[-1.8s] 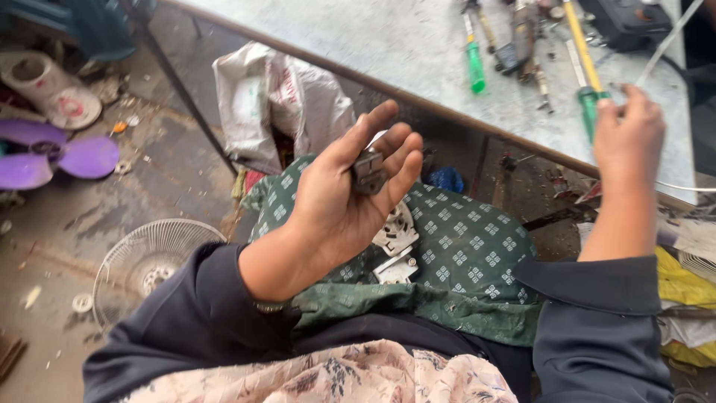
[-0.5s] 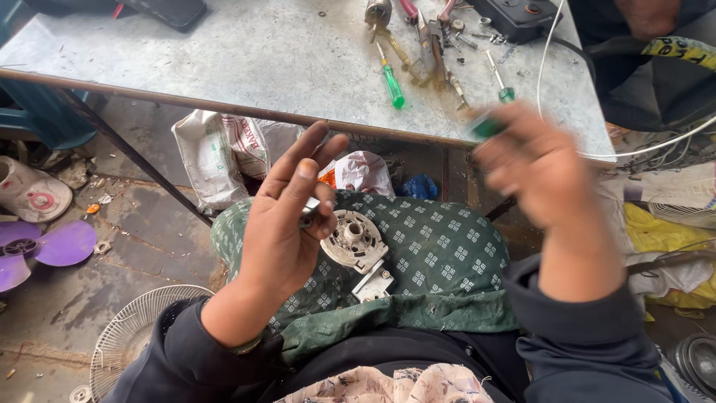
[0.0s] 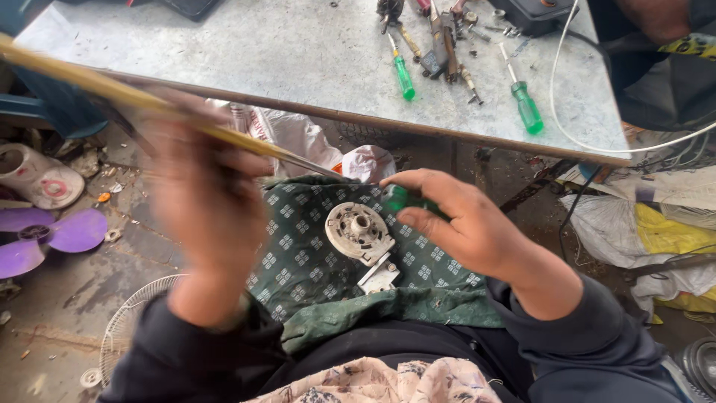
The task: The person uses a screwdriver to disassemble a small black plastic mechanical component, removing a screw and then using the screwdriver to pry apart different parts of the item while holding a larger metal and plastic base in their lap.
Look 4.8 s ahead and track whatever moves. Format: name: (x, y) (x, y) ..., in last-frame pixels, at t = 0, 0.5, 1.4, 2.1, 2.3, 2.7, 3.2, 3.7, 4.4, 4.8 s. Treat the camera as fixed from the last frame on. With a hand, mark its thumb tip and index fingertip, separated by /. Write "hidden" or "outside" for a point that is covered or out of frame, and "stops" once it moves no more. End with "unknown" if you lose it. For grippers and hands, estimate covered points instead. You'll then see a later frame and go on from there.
small black plastic and metal component: (258, 187) (192, 165) hidden hidden hidden hidden hidden (103, 148) (128, 146) (132, 142)
long yellow-sleeved screwdriver shaft: (168, 110) (186, 117) (394, 148) (389, 153) (373, 156) (345, 157) (353, 181) (362, 138) (320, 207) (324, 207)
detachable green screwdriver handle: (412, 203) (459, 181) (621, 133) (602, 165) (568, 181) (526, 183) (483, 185) (493, 213) (452, 259) (454, 268)
left hand: (173, 132)/(196, 115) (126, 130)/(150, 103) (327, 164)/(338, 144) (327, 162)/(341, 142) (323, 162)/(339, 141) (314, 166)/(323, 142) (309, 183)/(315, 178) (58, 107)/(76, 103) (87, 114)/(112, 121) (88, 111)/(113, 115)
right hand: (407, 219)/(396, 185) (446, 195)/(435, 158) (572, 141)/(616, 100) (581, 182)/(588, 133) (550, 189)/(549, 146) (511, 194)/(498, 163) (470, 192)/(460, 161) (467, 228)/(450, 184) (432, 272)/(409, 234) (438, 271)/(411, 234)

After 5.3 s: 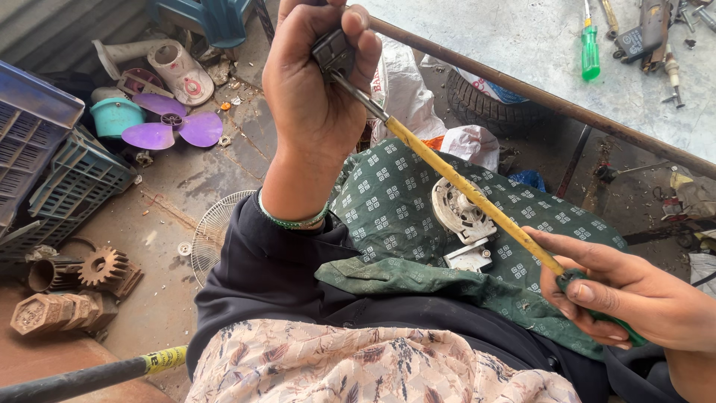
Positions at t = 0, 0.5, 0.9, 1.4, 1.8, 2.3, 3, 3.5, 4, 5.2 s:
small black plastic and metal component: (333, 53) (317, 43) (305, 37) (305, 42) (320, 52) (285, 46) (279, 38) (271, 45) (179, 63) hidden
long yellow-sleeved screwdriver shaft: (454, 179) (429, 177) (414, 169) (419, 171) (428, 162) (404, 180) (401, 173) (401, 177) (358, 200) (340, 215)
detachable green screwdriver handle: (600, 306) (561, 307) (538, 283) (544, 283) (543, 261) (536, 305) (529, 290) (556, 312) (517, 317) (474, 322)
left hand: (324, 6)/(326, 4) outside outside outside/(279, 8) (295, 3)/(292, 15) outside outside outside (102, 14)/(134, 30) (134, 3)/(148, 50)
right hand: (575, 284)/(533, 236) (534, 287)/(496, 237) (507, 283)/(489, 224) (513, 284)/(493, 223) (508, 257)/(510, 185) (519, 290)/(481, 242) (511, 276)/(478, 236) (532, 291)/(486, 264) (496, 299)/(455, 265) (466, 317)/(421, 275)

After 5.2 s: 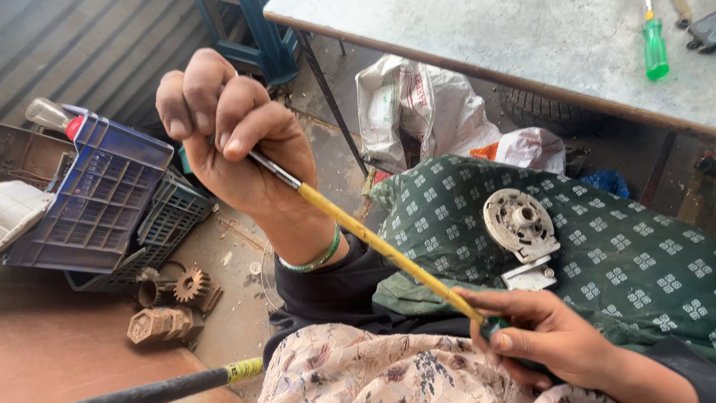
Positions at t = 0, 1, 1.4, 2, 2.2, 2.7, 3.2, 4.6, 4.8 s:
small black plastic and metal component: hidden hidden (281, 128) (343, 141) (408, 169) (562, 273) (604, 237) (366, 76) (370, 81)
long yellow-sleeved screwdriver shaft: (371, 240) (371, 235) (426, 211) (549, 160) outside (611, 148) (674, 159) (452, 199) (452, 199)
detachable green screwdriver handle: (512, 346) (502, 345) (577, 317) (697, 271) outside (630, 290) (624, 293) (569, 341) (570, 340)
left hand: (179, 103)/(192, 135) (181, 99)/(207, 129) (220, 99)/(247, 127) (264, 201)/outside (309, 227)/outside (622, 243)/(633, 209) (604, 244)/(618, 173) (356, 52)/(368, 50) (356, 54)/(376, 47)
right hand: (503, 340)/(455, 296) (486, 335)/(445, 295) (576, 326)/(575, 287) (638, 275)/(648, 218) (688, 254)/(712, 218) (581, 277)/(599, 253) (629, 248)/(612, 236) (554, 331)/(520, 277) (554, 328)/(519, 275)

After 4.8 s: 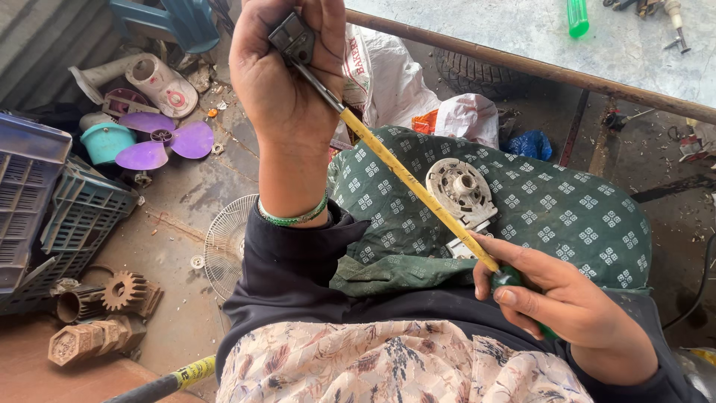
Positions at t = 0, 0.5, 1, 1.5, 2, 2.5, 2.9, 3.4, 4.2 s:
small black plastic and metal component: (292, 38) (285, 38) (285, 58) (279, 55) (235, 64) (238, 84) (243, 85) (234, 104) (412, 100)
long yellow-sleeved screwdriver shaft: (401, 170) (392, 174) (383, 183) (386, 187) (365, 191) (356, 206) (354, 205) (356, 196) (527, 49)
detachable green screwdriver handle: (522, 299) (512, 302) (485, 284) (505, 316) (483, 304) (470, 312) (463, 300) (481, 277) (619, 224)
left hand: (271, 6)/outside outside (246, 16)/(261, 23) (268, 15)/(259, 20) (213, 20)/(208, 30) (198, 51)/(216, 68) (202, 50)/(217, 68) (187, 78)/(213, 92) (407, 87)/(398, 58)
right hand: (507, 289)/(472, 240) (495, 290)/(463, 242) (459, 289)/(448, 237) (478, 312)/(445, 250) (477, 287)/(435, 258) (462, 304)/(429, 270) (450, 311)/(431, 264) (453, 287)/(441, 237) (577, 221)/(608, 170)

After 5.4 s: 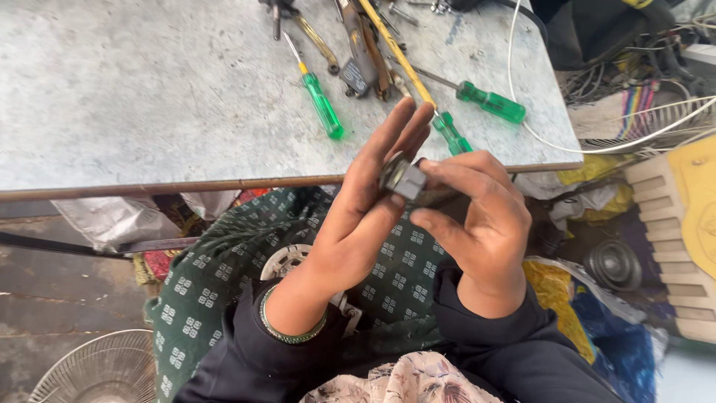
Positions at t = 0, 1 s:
small black plastic and metal component: (404, 178) (429, 196)
left hand: (397, 206)/(399, 117) (411, 215)/(439, 161)
right hand: (412, 213)/(433, 171) (418, 225)/(443, 218)

